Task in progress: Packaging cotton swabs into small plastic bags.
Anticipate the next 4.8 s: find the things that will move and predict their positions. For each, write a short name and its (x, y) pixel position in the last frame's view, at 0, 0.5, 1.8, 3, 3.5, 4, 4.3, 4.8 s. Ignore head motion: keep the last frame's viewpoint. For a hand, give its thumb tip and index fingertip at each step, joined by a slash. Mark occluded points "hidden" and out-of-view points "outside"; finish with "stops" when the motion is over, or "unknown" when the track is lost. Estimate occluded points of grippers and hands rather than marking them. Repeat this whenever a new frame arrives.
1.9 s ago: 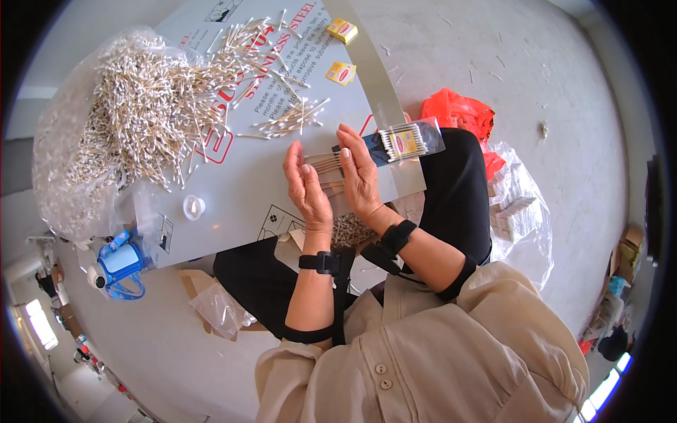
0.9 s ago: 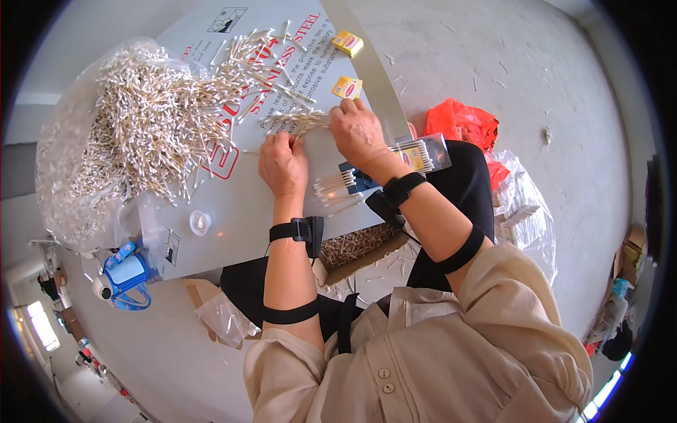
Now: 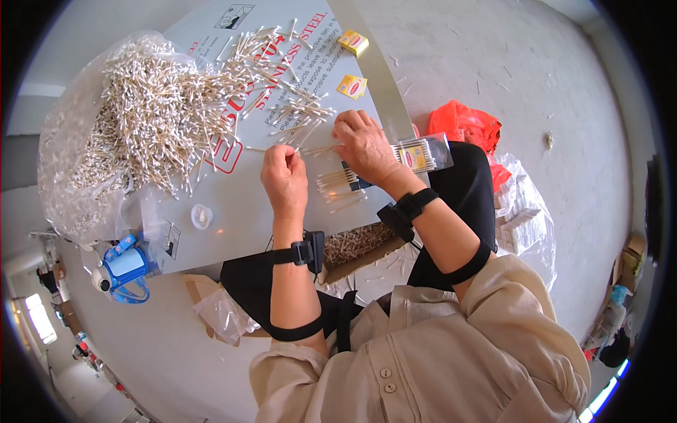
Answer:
bunch of cotton swabs: (338, 186) (338, 186) (338, 186) (338, 186) (338, 186) (332, 177) (332, 172) (343, 179)
left hand: (296, 154)/(291, 153) (311, 166)/(302, 157) (272, 178)/(273, 175) (302, 166)/(283, 141) (282, 186)/(271, 161) (300, 180)/(285, 160) (290, 163)/(282, 141) (303, 164)/(304, 142)
right hand: (345, 144)/(339, 131) (327, 158)/(322, 151) (336, 148)/(336, 146) (354, 144)/(346, 130) (374, 149)/(364, 134) (352, 160)/(352, 137) (351, 141)/(346, 124) (361, 151)/(354, 134)

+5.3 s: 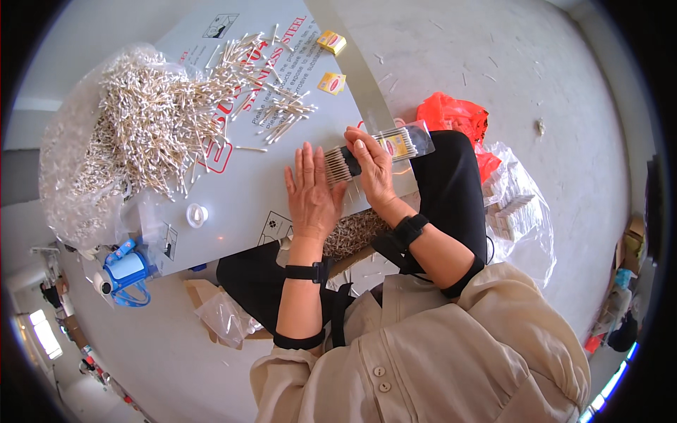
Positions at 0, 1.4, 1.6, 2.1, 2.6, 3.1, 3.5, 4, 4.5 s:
single cotton swab: hidden hidden hidden hidden hidden hidden hidden (327, 147) (311, 137)
right hand: (357, 141)/(347, 132) (352, 173)/(350, 165) (351, 171)/(349, 162) (350, 169)/(345, 155) (348, 169)/(345, 158) (346, 163)/(344, 151) (345, 152)/(341, 146) (338, 147)/(339, 148) (340, 145)/(333, 136)

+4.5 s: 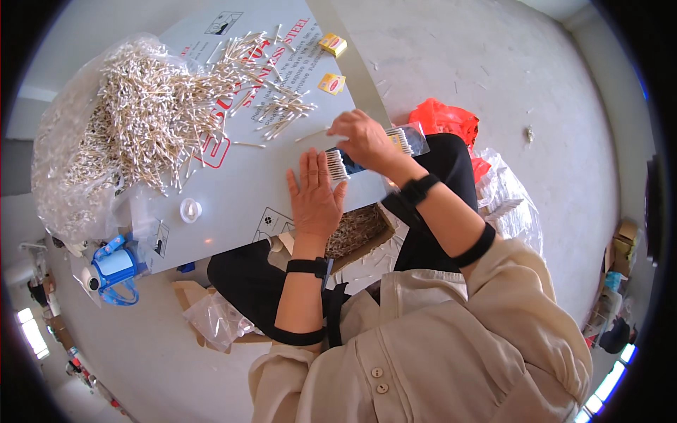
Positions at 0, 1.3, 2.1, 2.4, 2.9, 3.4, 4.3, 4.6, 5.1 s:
clear plastic bag with yellow label: (406, 140) (406, 140) (406, 140) (406, 140) (403, 143) (395, 145) stops
dark flat plate: (350, 162) (350, 162) (350, 162) (350, 162) (350, 162) (350, 162) (367, 145) (361, 149) (358, 152)
bunch of cotton swabs: (334, 165) (335, 162) (336, 161) (340, 161) (362, 152) (370, 149) (367, 151) (367, 151) (376, 149)
right hand: (339, 144)/(332, 134) (346, 176)/(351, 173) (344, 174)/(336, 148) (350, 171)/(342, 147) (379, 158)/(383, 123) (380, 155)/(382, 124) (400, 127)/(395, 120) (399, 127)/(388, 127) (400, 128)/(388, 130)

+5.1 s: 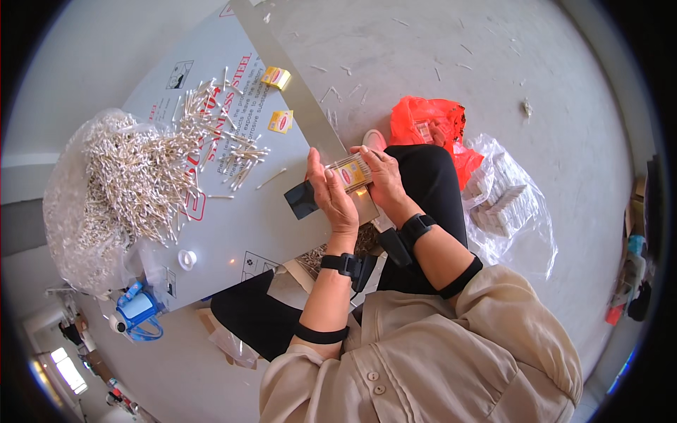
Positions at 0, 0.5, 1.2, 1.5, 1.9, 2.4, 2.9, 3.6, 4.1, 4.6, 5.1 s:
dark flat plate: (304, 198) (303, 199) (323, 187) (308, 195) (321, 178) stops
single cotton swab: (272, 178) (272, 178) (272, 178) (272, 178) (283, 201) (278, 212) hidden hidden hidden hidden hidden
left hand: (326, 171)/(314, 150) (320, 170)/(311, 150) (305, 184)/(291, 168) (268, 198)/(257, 188) (279, 202)/(276, 200) (244, 177)/(241, 175) (274, 191)/(271, 187) (228, 174)/(225, 172) (249, 206)/(244, 206) (250, 166)/(246, 162) (260, 192)/(256, 190)
right hand: (363, 147)/(352, 151) (371, 147)/(361, 147) (373, 147)/(369, 148) (358, 151)/(362, 142) (298, 195)/(297, 191) (301, 202)/(299, 200) (298, 204)/(295, 193) (299, 206)/(293, 192) (297, 205)/(290, 190) (295, 204)/(287, 191) (296, 204)/(291, 195)

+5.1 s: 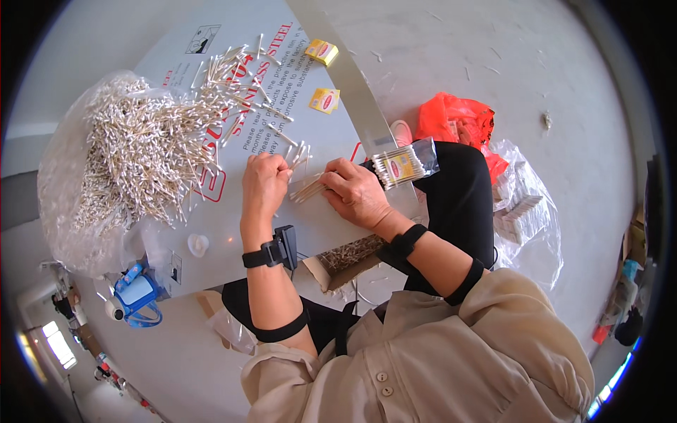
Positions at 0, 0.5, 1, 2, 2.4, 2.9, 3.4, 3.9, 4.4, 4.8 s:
left hand: (287, 175)/(283, 173) (278, 160)/(273, 157) (436, 352)/(455, 339) (327, 225)/(331, 216) (298, 194)/(295, 191) (297, 192)/(297, 190) (303, 179)/(300, 177) (294, 192)/(294, 184) (260, 213)/(260, 206) (269, 193)/(263, 187)
right hand: (329, 193)/(325, 183) (329, 193)/(326, 181) (330, 191)/(326, 180) (329, 187)/(327, 183) (329, 190)/(328, 189) (329, 191)/(327, 188) (330, 194)/(330, 190) (332, 193)/(334, 194) (329, 192)/(326, 188) (328, 194)/(327, 192)

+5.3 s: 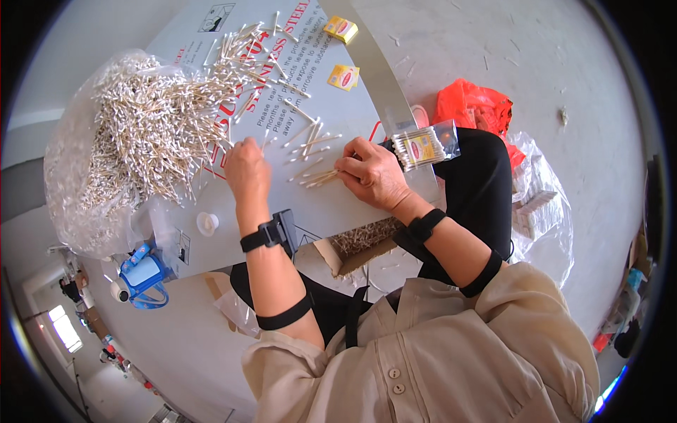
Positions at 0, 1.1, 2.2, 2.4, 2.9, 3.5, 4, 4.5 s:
bunch of cotton swabs: (320, 177) (321, 177) (332, 155) (324, 163) (326, 152) stops
single cotton swab: hidden hidden hidden hidden hidden (354, 171) (354, 171) (372, 109)
single cotton swab: hidden hidden hidden hidden (331, 188) (330, 186) (353, 199) (357, 185)
left hand: (252, 155)/(255, 153) (288, 145)/(285, 143) (336, 166)/(304, 137) (296, 167)/(272, 150) (288, 165)/(276, 148) (302, 183)/(301, 174) (324, 183)/(323, 183) (311, 184)/(306, 177)
right hand: (344, 173)/(343, 171) (345, 174)/(342, 168) (362, 142)/(353, 126) (347, 132)/(339, 113) (356, 187)/(347, 180) (356, 222)/(359, 219) (372, 191)/(376, 189) (377, 110)/(375, 106)

